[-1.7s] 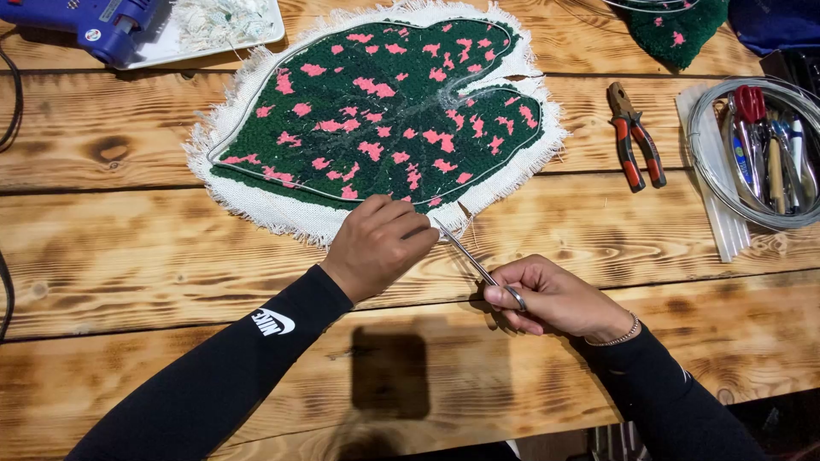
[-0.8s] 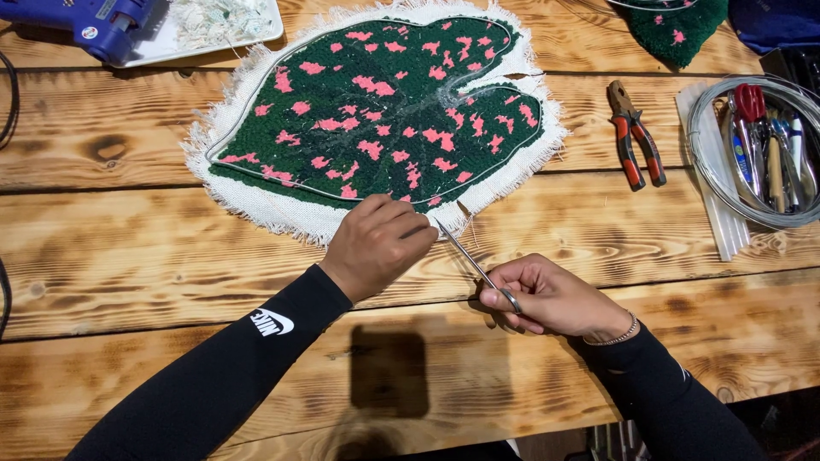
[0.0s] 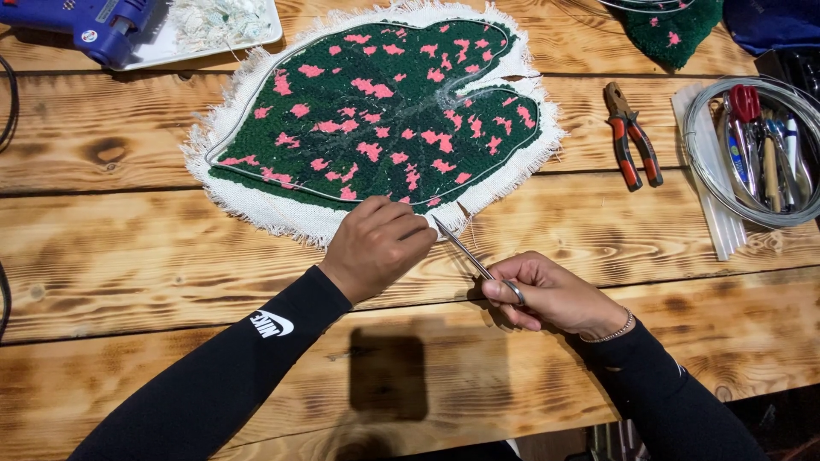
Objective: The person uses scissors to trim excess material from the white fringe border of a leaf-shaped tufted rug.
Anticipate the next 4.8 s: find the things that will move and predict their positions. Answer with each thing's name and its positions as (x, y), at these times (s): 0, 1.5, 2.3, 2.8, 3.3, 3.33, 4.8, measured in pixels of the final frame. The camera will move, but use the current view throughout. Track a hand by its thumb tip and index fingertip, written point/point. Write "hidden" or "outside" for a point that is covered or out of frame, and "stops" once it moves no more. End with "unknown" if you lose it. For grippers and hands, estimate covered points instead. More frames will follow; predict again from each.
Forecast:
metal scissors: (478, 264) (474, 262) (478, 261) (492, 244) (485, 241) (487, 243) (492, 276)
green and pink leaf-shaped rug with white fringe: (377, 119) (379, 120) (381, 121) (383, 126) (361, 149) (362, 150) (389, 150)
left hand: (427, 240)/(425, 238) (432, 242)/(428, 237) (432, 244)/(427, 236) (428, 236)/(427, 228) (433, 251)/(433, 223) (432, 252)/(434, 224) (419, 239)/(424, 224)
right hand: (486, 285)/(494, 310) (482, 283)/(495, 305) (486, 283)/(500, 303) (498, 273)/(507, 297) (488, 265)/(487, 285) (488, 267)/(487, 287) (509, 282)/(504, 317)

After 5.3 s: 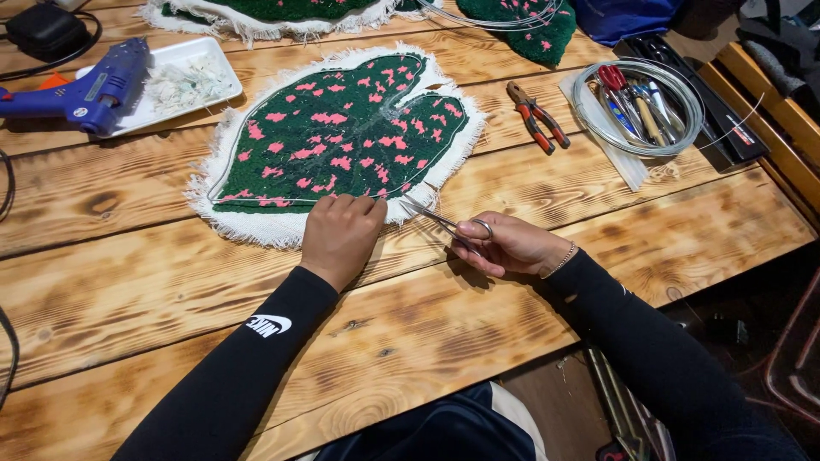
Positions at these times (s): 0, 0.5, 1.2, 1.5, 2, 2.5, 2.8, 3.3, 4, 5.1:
metal scissors: (447, 224) (450, 228) (455, 247) (451, 250) (449, 247) (453, 248) (450, 249) (444, 245) (443, 248) (439, 240)
left hand: (370, 216)/(374, 210) (373, 219)/(376, 214) (385, 225)/(386, 223) (392, 231)/(393, 229) stops
right hand: (462, 221)/(464, 257) (467, 224)/(469, 260) (468, 256)/(486, 284) (464, 261)/(474, 289) (459, 260)/(478, 283) (466, 263)/(482, 285) (461, 262)/(475, 285) (454, 259)/(471, 285) (451, 267)/(468, 287) (450, 258)/(467, 276)

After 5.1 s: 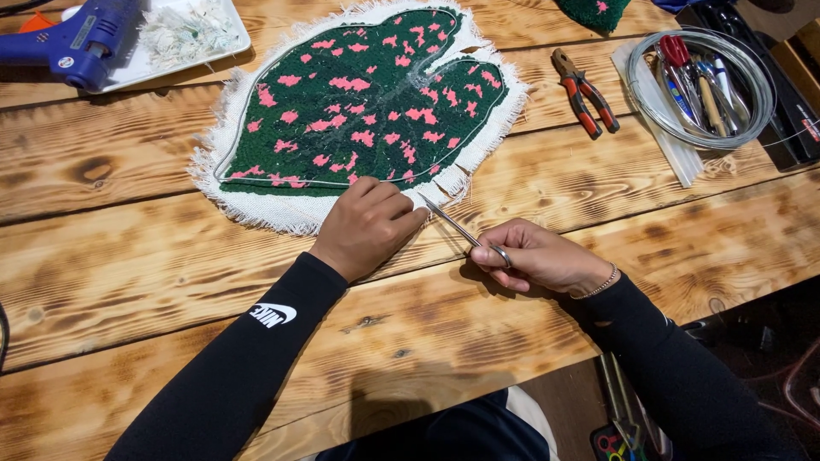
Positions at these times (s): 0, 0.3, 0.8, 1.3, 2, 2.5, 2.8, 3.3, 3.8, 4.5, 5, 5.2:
metal scissors: (465, 233) (462, 231) (464, 230) (463, 233) (461, 229) (458, 228) (455, 229) (476, 226) (480, 256) (474, 261) (469, 259) (465, 261)
green and pink leaf-shaped rug with white fringe: (357, 111) (357, 110) (358, 112) (356, 110) (354, 110) (355, 109) (354, 108) (369, 115) (374, 119) stops
left hand: (417, 222)/(421, 215) (415, 222)/(420, 216) (414, 213)/(412, 200) (413, 220)/(406, 211) (412, 220)/(404, 213) (413, 218)/(405, 213) (413, 218)/(405, 212) (427, 212)/(420, 217) (423, 229)/(408, 211) (419, 234)/(412, 234) (421, 236)/(416, 232) (421, 236)/(418, 232)
right hand: (476, 253)/(494, 274) (473, 249)/(485, 271) (475, 247)/(490, 271) (472, 252)/(480, 273) (474, 246)/(487, 269) (468, 243)/(483, 267) (463, 248)/(471, 269) (488, 247)/(494, 270) (491, 279)/(510, 308) (486, 279)/(497, 311) (476, 277)/(489, 309) (471, 275)/(469, 305)

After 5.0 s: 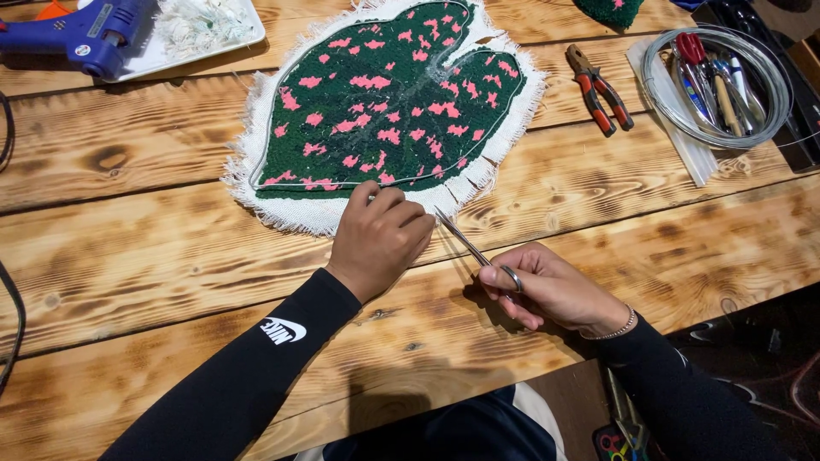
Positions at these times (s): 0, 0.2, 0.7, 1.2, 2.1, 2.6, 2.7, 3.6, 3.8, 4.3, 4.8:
metal scissors: (478, 254) (474, 255) (469, 249) (471, 250) (467, 248) (467, 242) stops
left hand: (430, 229)/(425, 225) (430, 229)/(427, 225) (425, 216)/(422, 204) (425, 217)/(423, 211) stops
right hand: (485, 271)/(497, 304) (480, 270)/(477, 300) (475, 269)/(483, 298) (477, 269)/(480, 295) (470, 270)/(471, 293) (478, 257)/(482, 287) (476, 257)/(477, 287) (471, 264)/(473, 289) (477, 259)/(476, 287) stops

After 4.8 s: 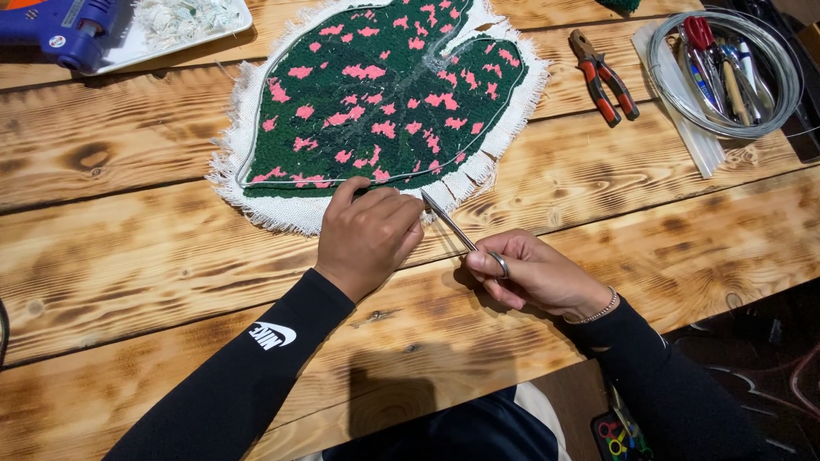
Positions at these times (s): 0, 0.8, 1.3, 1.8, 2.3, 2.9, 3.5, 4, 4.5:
metal scissors: (464, 238) (461, 238) (458, 239) (484, 238) (498, 251) (490, 268) (478, 261) (477, 266) (471, 251)
green and pink leaf-shaped rug with white fringe: (378, 101) (376, 102) (376, 101) (378, 103) (394, 109) stops
left hand: (419, 218)/(416, 210) (414, 214)/(411, 208) (412, 212)/(411, 207) (414, 213)/(409, 208) (426, 225)/(426, 222) stops
right hand: (474, 254)/(476, 282) (471, 254)/(475, 282) (463, 260)/(470, 284) (500, 247)/(502, 284) (515, 267)/(516, 303) (505, 279)/(513, 314) (487, 277)/(495, 309) (480, 285)/(496, 311) (479, 268)/(489, 298)

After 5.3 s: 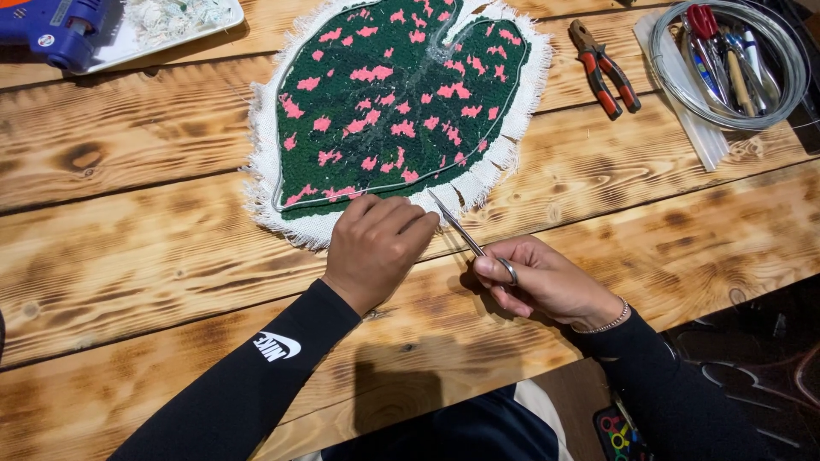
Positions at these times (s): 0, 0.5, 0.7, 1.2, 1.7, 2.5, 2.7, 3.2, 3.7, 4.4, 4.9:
metal scissors: (470, 242) (472, 245) (471, 242) (472, 244) (469, 245) (469, 244) (480, 244) (489, 248) (487, 271) (482, 268) (477, 260)
left hand: (424, 227)/(429, 220) (426, 226)/(428, 220) (426, 226)/(429, 220) (427, 228)/(427, 223) (427, 228)/(423, 222) (426, 228)/(424, 215) (423, 234)/(414, 196) (424, 221)/(428, 219) (414, 234)/(416, 227) (417, 229)/(422, 221) (418, 233)/(426, 219)
right hand: (481, 260)/(482, 290) (483, 261)/(485, 290) (478, 259)/(485, 288) (482, 263)/(491, 291) (474, 268)/(472, 293) (474, 267)/(467, 291) (495, 258)/(504, 292) (502, 270)/(507, 300) (500, 288)/(517, 325) (493, 284)/(505, 317) (485, 278)/(494, 310)

